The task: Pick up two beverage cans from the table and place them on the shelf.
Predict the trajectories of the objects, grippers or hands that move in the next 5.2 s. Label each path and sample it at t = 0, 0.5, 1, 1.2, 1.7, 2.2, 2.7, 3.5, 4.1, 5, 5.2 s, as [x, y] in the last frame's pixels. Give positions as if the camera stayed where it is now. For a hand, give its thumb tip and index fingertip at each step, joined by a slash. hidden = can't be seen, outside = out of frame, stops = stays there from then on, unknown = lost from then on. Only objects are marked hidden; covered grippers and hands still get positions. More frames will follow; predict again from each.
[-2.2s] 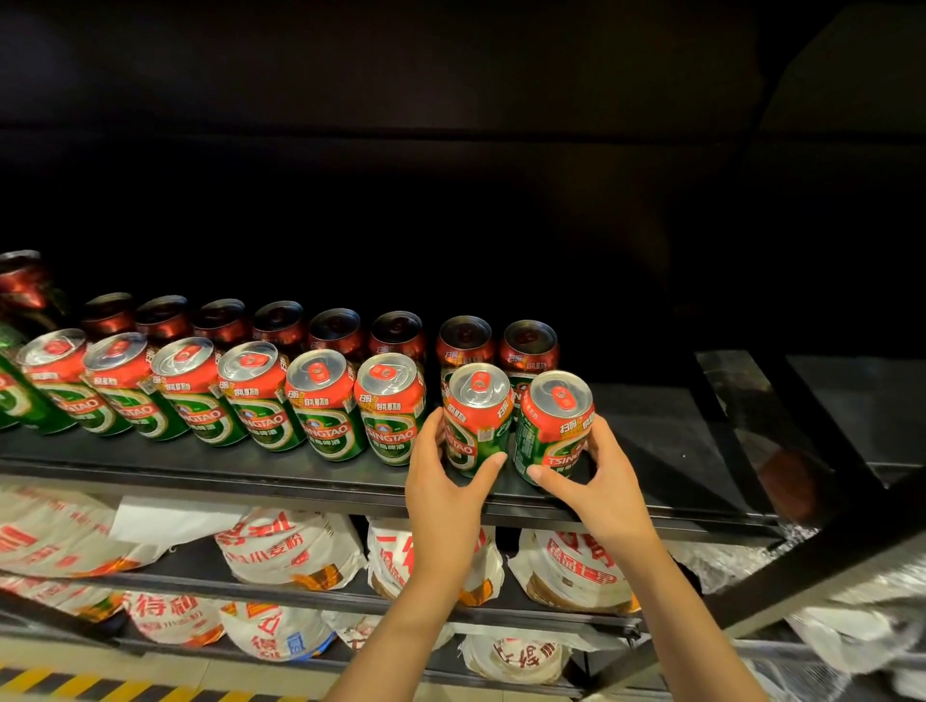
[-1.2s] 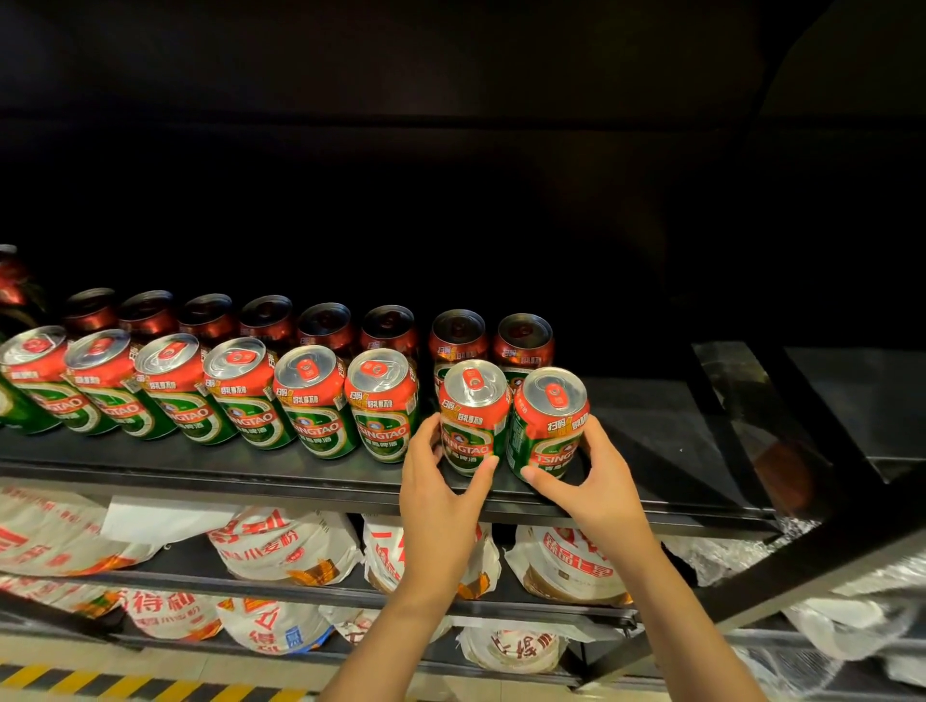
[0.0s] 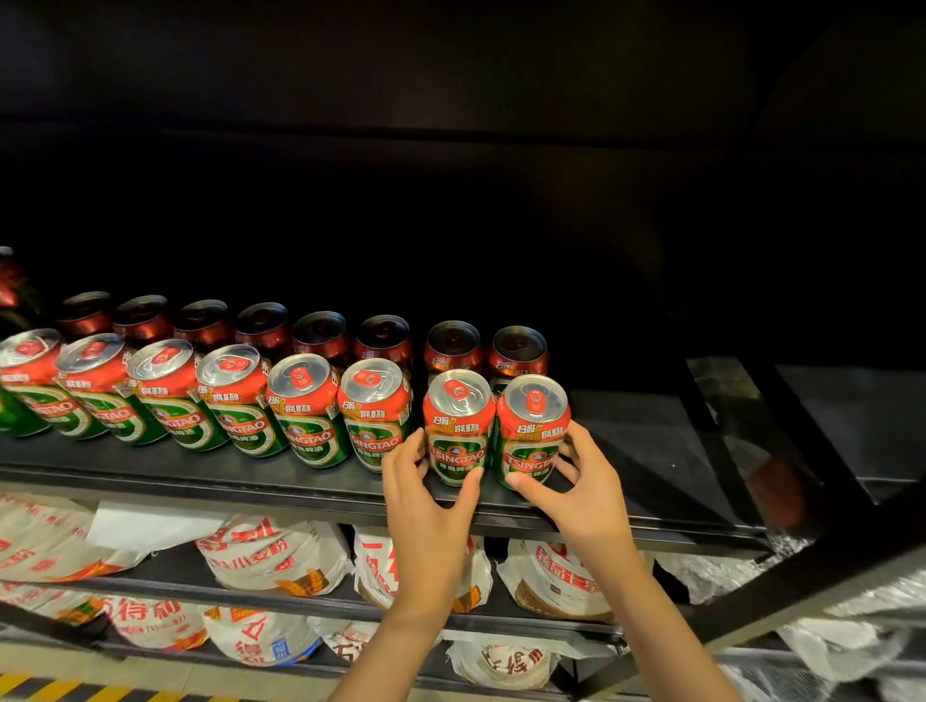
red and green Tsingtao can: [457, 424] [446, 420] [446, 420] [447, 420] [430, 425] stops
red and green Tsingtao can: [531, 428] [518, 423] [518, 420] [518, 420] [489, 450] stops
left hand: [479, 467]/[427, 424] [464, 463]/[419, 427] [464, 462]/[420, 428] [466, 461]/[422, 428] [453, 489]/[416, 440] outside unknown
right hand: [506, 480]/[542, 418] [493, 472]/[532, 417] [490, 466]/[533, 412] [490, 466]/[533, 412] [509, 468]/[573, 405] outside unknown

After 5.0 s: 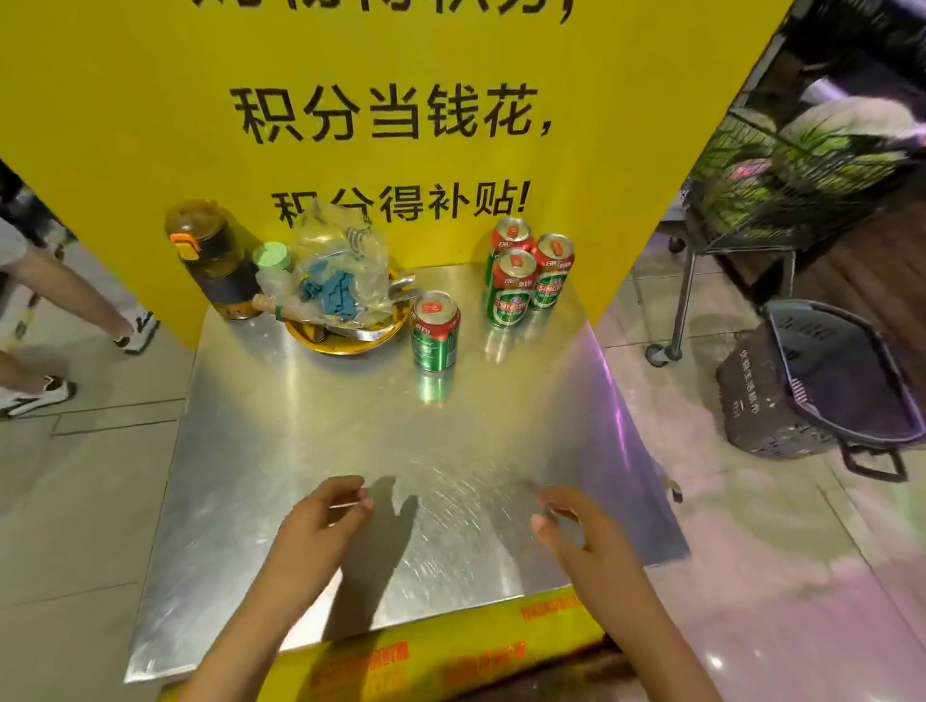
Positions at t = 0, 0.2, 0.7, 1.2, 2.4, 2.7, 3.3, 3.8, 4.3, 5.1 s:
red and green Tsingtao can: [434, 331] [434, 331] [434, 331] [432, 330] outside hidden hidden hidden hidden hidden
red and green Tsingtao can: [511, 288] [511, 288] [513, 287] [512, 296] outside outside hidden hidden outside outside
left hand: [371, 494]/[373, 476] [447, 410]/[445, 391] [458, 362]/[411, 329] [463, 337]/[420, 308] outside unknown
right hand: [534, 520]/[530, 497] [544, 468]/[542, 451] [492, 314]/[513, 289] [483, 302]/[515, 285] outside/[130, 663] unknown

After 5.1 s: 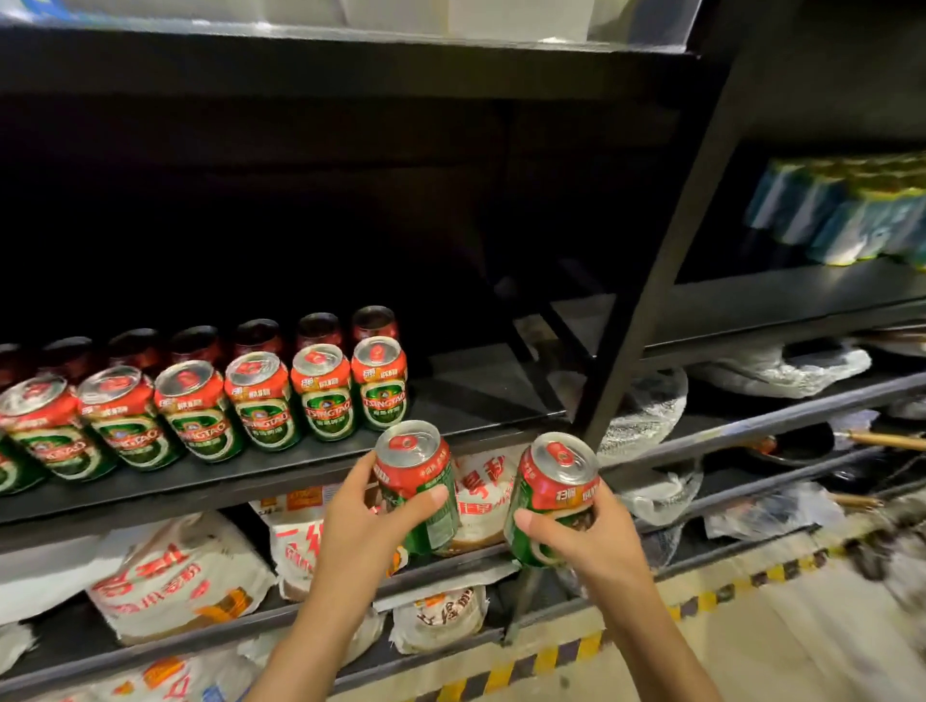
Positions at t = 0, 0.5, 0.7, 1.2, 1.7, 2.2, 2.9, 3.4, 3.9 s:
red and green Tsingtao can: [417, 485] [464, 383] [465, 360] [453, 331] [441, 329] [441, 338] stops
red and green Tsingtao can: [551, 498] [532, 380] [531, 361] [505, 338] [492, 328] stops
left hand: [446, 490]/[411, 441] [490, 395]/[457, 354] [492, 362]/[453, 332] [478, 333]/[440, 336] [468, 333]/[437, 330] [468, 351]/[436, 358] stops
right hand: [511, 522]/[539, 476] [502, 399]/[518, 369] [504, 375]/[520, 347] [479, 353]/[499, 325] [467, 345]/[486, 318] [472, 351]/[490, 316] stops

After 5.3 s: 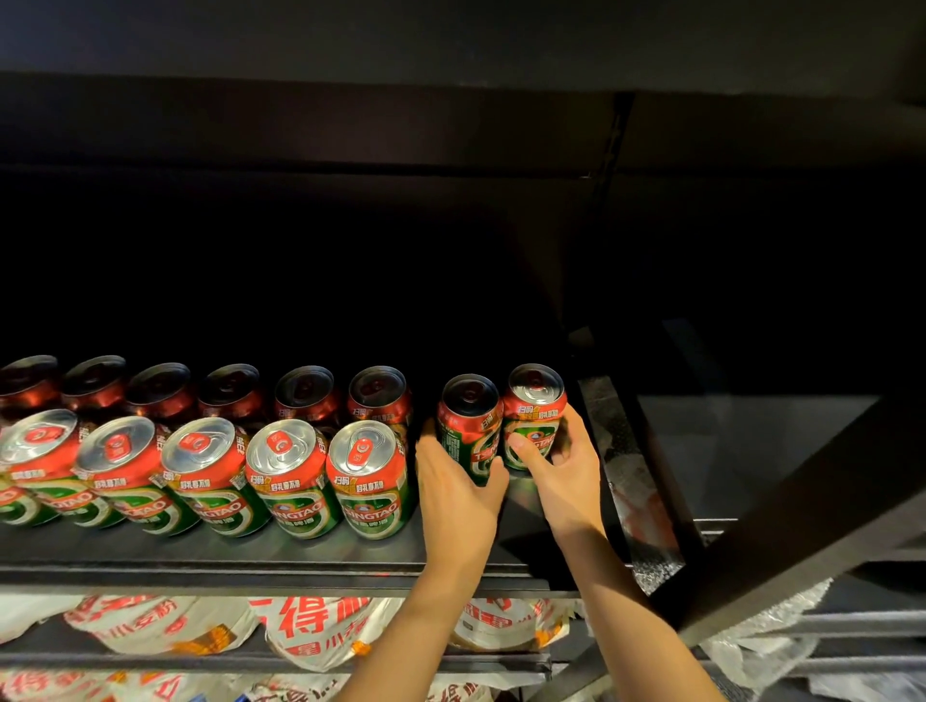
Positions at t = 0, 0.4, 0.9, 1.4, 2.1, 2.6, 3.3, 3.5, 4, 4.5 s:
red and green Tsingtao can: [470, 424] [468, 423] [467, 418] [459, 419] [457, 419] [455, 421] [444, 437] [444, 437] hidden hidden
red and green Tsingtao can: [532, 414] [532, 415] [532, 413] [527, 416] [528, 420] [527, 421] [520, 444] [482, 493] hidden hidden
left hand: [499, 459]/[456, 444] [493, 460]/[448, 441] [488, 457]/[447, 437] [469, 456]/[428, 439] [477, 454]/[429, 441] [474, 456]/[429, 440] [448, 521]/[430, 481] [217, 680]/[215, 622] unknown
right hand: [510, 441]/[538, 398] [510, 442]/[536, 397] [507, 445]/[540, 398] [500, 453]/[533, 406] [499, 451]/[536, 406] [496, 454]/[535, 406] [515, 462]/[528, 423] [330, 526]/[309, 489] unknown

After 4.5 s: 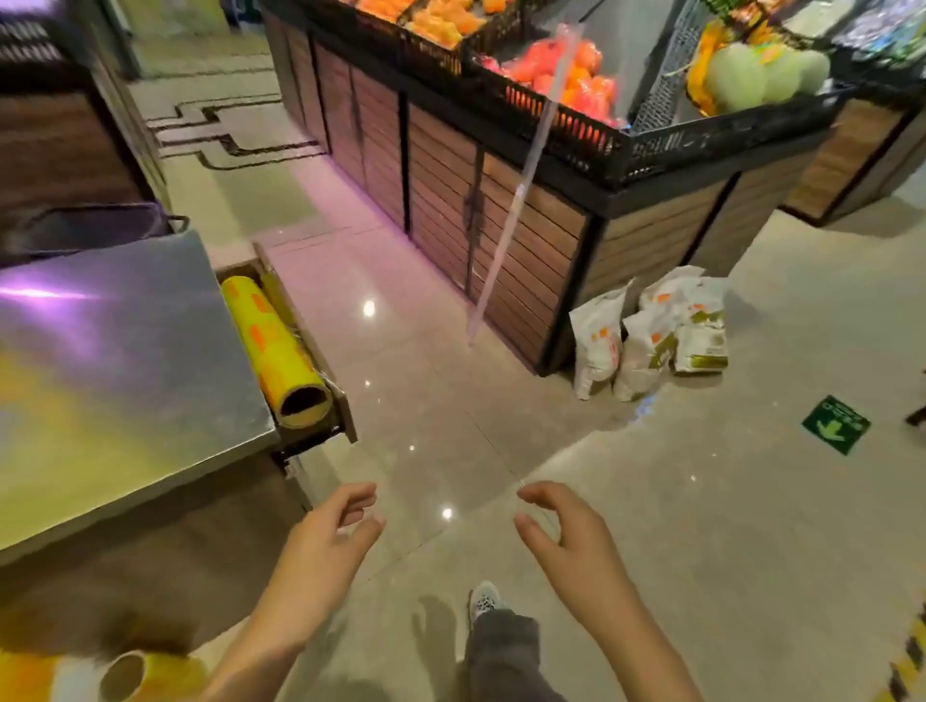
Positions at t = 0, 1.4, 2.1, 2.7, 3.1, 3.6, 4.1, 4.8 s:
red and green Tsingtao can: hidden outside outside outside outside [23, 290] [352, 407] outside
red and green Tsingtao can: hidden outside outside outside outside [6, 235] [224, 323] outside
left hand: [383, 509]/[386, 481] [78, 281]/[57, 280] outside outside outside [60, 279]/outside [343, 370]/[342, 439] outside
right hand: [515, 511]/[508, 487] [124, 251]/[107, 251] outside outside outside [52, 285]/[5, 268] [277, 346]/[201, 378] outside

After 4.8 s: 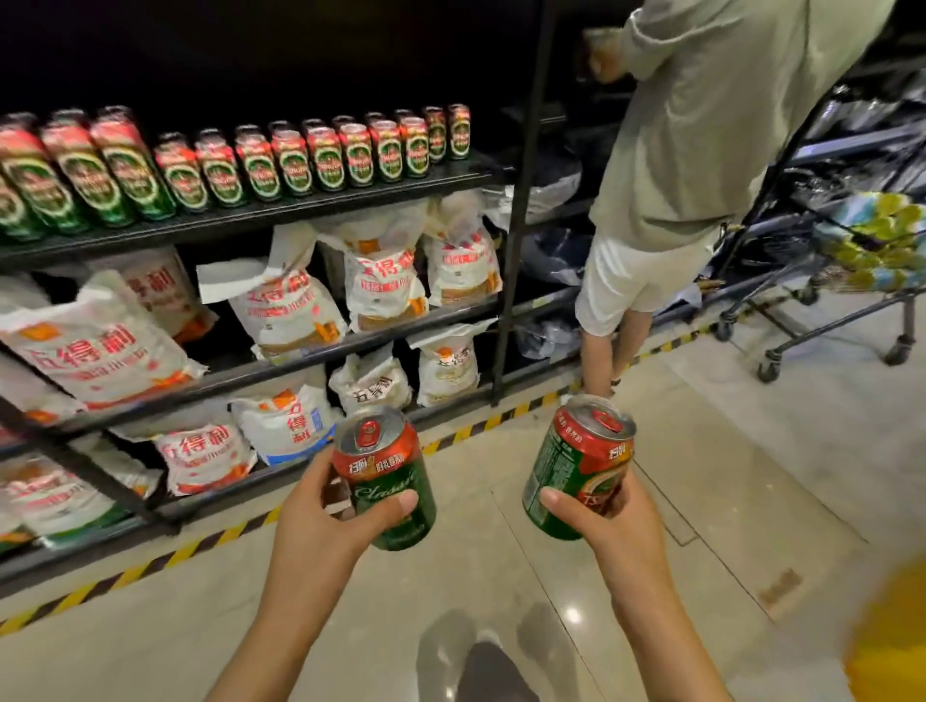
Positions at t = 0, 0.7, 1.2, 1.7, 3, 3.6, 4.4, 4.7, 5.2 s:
red and green Tsingtao can: [383, 476] [374, 245] [414, 173] [452, 136] [451, 141] stops
red and green Tsingtao can: [579, 466] [470, 218] [479, 161] [488, 126] [476, 129] stops
left hand: [416, 501]/[372, 437] [392, 249]/[364, 227] [430, 178]/[411, 164] [468, 139]/[445, 127] [464, 153]/[442, 128] [467, 153]/[436, 136] [467, 159]/[440, 137] [469, 156]/[445, 131] [467, 158]/[443, 140]
right hand: [534, 496]/[574, 447] [455, 254]/[469, 239] [464, 189]/[478, 183] [474, 154]/[483, 140] [467, 161]/[472, 140] [470, 167]/[473, 146] [469, 164]/[477, 142] stops

